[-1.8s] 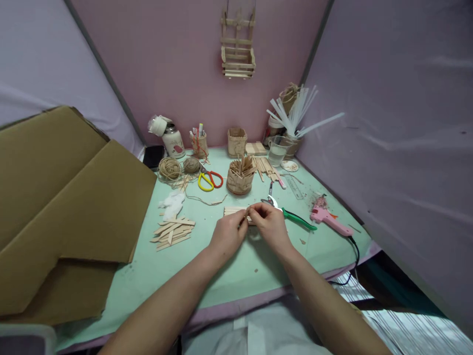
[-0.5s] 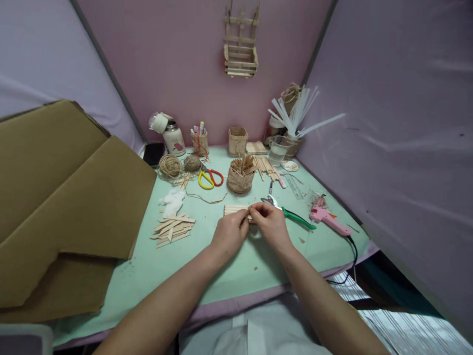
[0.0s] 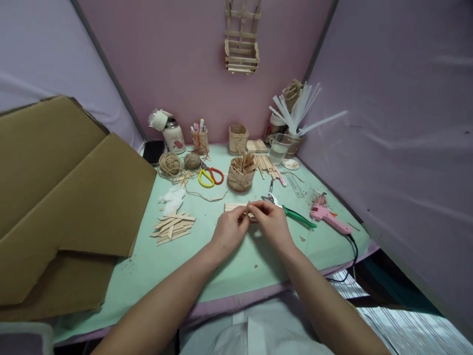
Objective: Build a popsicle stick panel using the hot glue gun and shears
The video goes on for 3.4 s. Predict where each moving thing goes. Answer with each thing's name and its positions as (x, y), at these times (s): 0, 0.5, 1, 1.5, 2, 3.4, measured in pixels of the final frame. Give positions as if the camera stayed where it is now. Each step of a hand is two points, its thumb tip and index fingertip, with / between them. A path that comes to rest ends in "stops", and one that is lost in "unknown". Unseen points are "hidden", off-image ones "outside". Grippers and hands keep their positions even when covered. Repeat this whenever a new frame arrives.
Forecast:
pointed popsicle stick piece: (247, 209) (247, 209) (247, 208) (247, 209) (247, 209) (120, 186)
left hand: (246, 216)/(252, 217) (248, 217)/(253, 216) (246, 215)/(249, 216) (246, 216)/(249, 218) (246, 217)/(251, 219) (125, 191)/(135, 191)
right hand: (250, 205)/(248, 207) (253, 206)/(251, 211) (249, 210)/(246, 211) (248, 209)/(245, 210) (248, 206)/(249, 211) (181, 202)/(170, 203)

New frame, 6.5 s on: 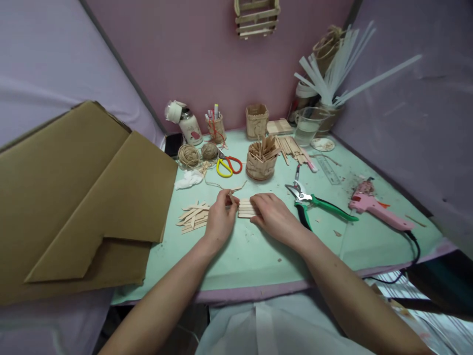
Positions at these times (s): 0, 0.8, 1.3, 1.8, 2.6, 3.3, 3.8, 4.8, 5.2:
pointed popsicle stick piece: (230, 195) (228, 201) (233, 201) (239, 203) (238, 206) (231, 198) (244, 202) stops
left hand: (235, 203)/(234, 194) (236, 202)/(234, 201) (240, 203)/(235, 199) (243, 208)/(242, 207) (240, 207)/(239, 206) (236, 200)/(233, 194) (243, 208)/(249, 199) stops
right hand: (254, 216)/(250, 207) (253, 217)/(250, 206) (251, 209)/(249, 211) (250, 211)/(250, 215) (250, 210)/(251, 213) (240, 235)/(246, 252) (249, 201)/(246, 203) stops

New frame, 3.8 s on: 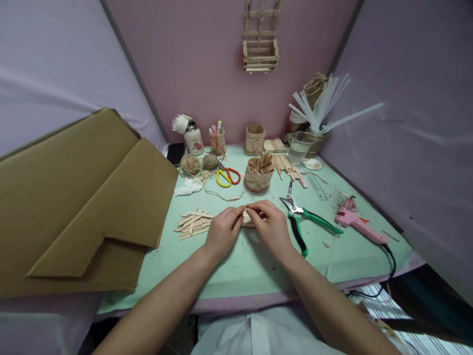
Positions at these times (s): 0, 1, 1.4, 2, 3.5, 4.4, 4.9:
left hand: (243, 216)/(248, 208) (244, 217)/(248, 209) (244, 216)/(249, 209) (244, 221)/(251, 216) (242, 222)/(248, 223) (236, 214)/(239, 209) (239, 214)/(242, 210)
right hand: (249, 209)/(246, 210) (247, 208)/(244, 210) (250, 208)/(246, 211) (248, 212)/(246, 218) (248, 212)/(246, 218) (258, 225)/(258, 233) (249, 223)/(255, 227)

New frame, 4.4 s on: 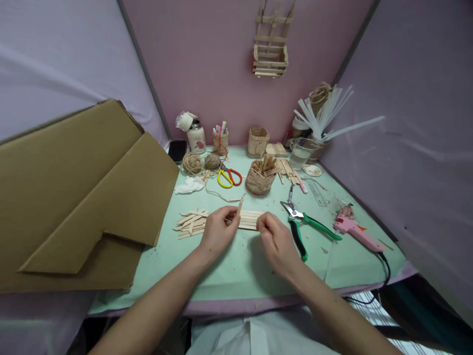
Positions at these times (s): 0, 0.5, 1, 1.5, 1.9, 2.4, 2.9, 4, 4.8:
pointed popsicle stick piece: (240, 206) (243, 207) (245, 211) (246, 227) (246, 231) (246, 230) (249, 227) (238, 217) (242, 213)
left hand: (238, 215)/(241, 211) (242, 216)/(245, 212) (246, 219)/(249, 208) (246, 229)/(246, 235) (247, 234)/(245, 240) (246, 233)/(245, 239) (247, 228)/(248, 233) (241, 220)/(243, 224) (239, 216)/(244, 217)
right hand: (262, 227)/(261, 235) (252, 225)/(258, 229) (253, 209)/(247, 209) (250, 226)/(247, 231) (255, 230)/(249, 237) (254, 228)/(248, 234) (256, 225)/(253, 230) (277, 211)/(275, 218) (245, 210)/(248, 215)

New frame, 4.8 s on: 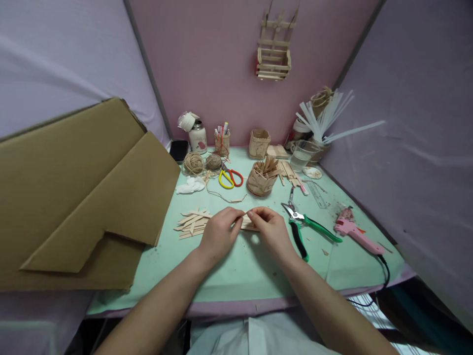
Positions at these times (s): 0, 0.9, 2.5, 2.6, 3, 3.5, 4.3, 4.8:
pointed popsicle stick piece: (245, 214) (244, 211) (235, 208) (236, 210) (230, 206) (237, 216) stops
left hand: (241, 217)/(246, 217) (241, 217)/(245, 219) (239, 211)/(235, 210) (241, 213)/(236, 210) (234, 213)/(232, 205) (237, 220)/(239, 220) stops
right hand: (248, 211)/(250, 216) (252, 220)/(253, 226) (278, 320)/(277, 326) (297, 317)/(303, 323) (256, 229)/(255, 208) (254, 231)/(251, 216) (255, 231)/(251, 217) (255, 231)/(252, 219)

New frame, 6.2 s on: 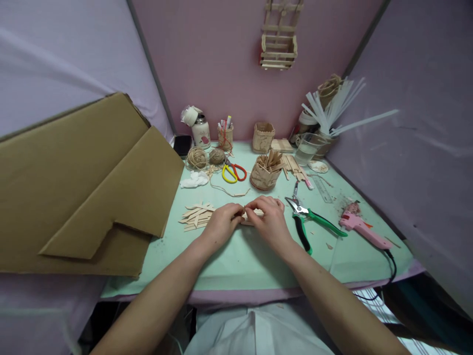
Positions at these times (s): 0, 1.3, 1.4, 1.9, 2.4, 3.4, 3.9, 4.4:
right hand: (248, 208)/(247, 213) (248, 207)/(245, 213) (247, 208)/(245, 213) (246, 211)/(247, 214) (279, 259)/(291, 274) (267, 230)/(262, 218) (262, 224)/(254, 213) (269, 224)/(266, 209)

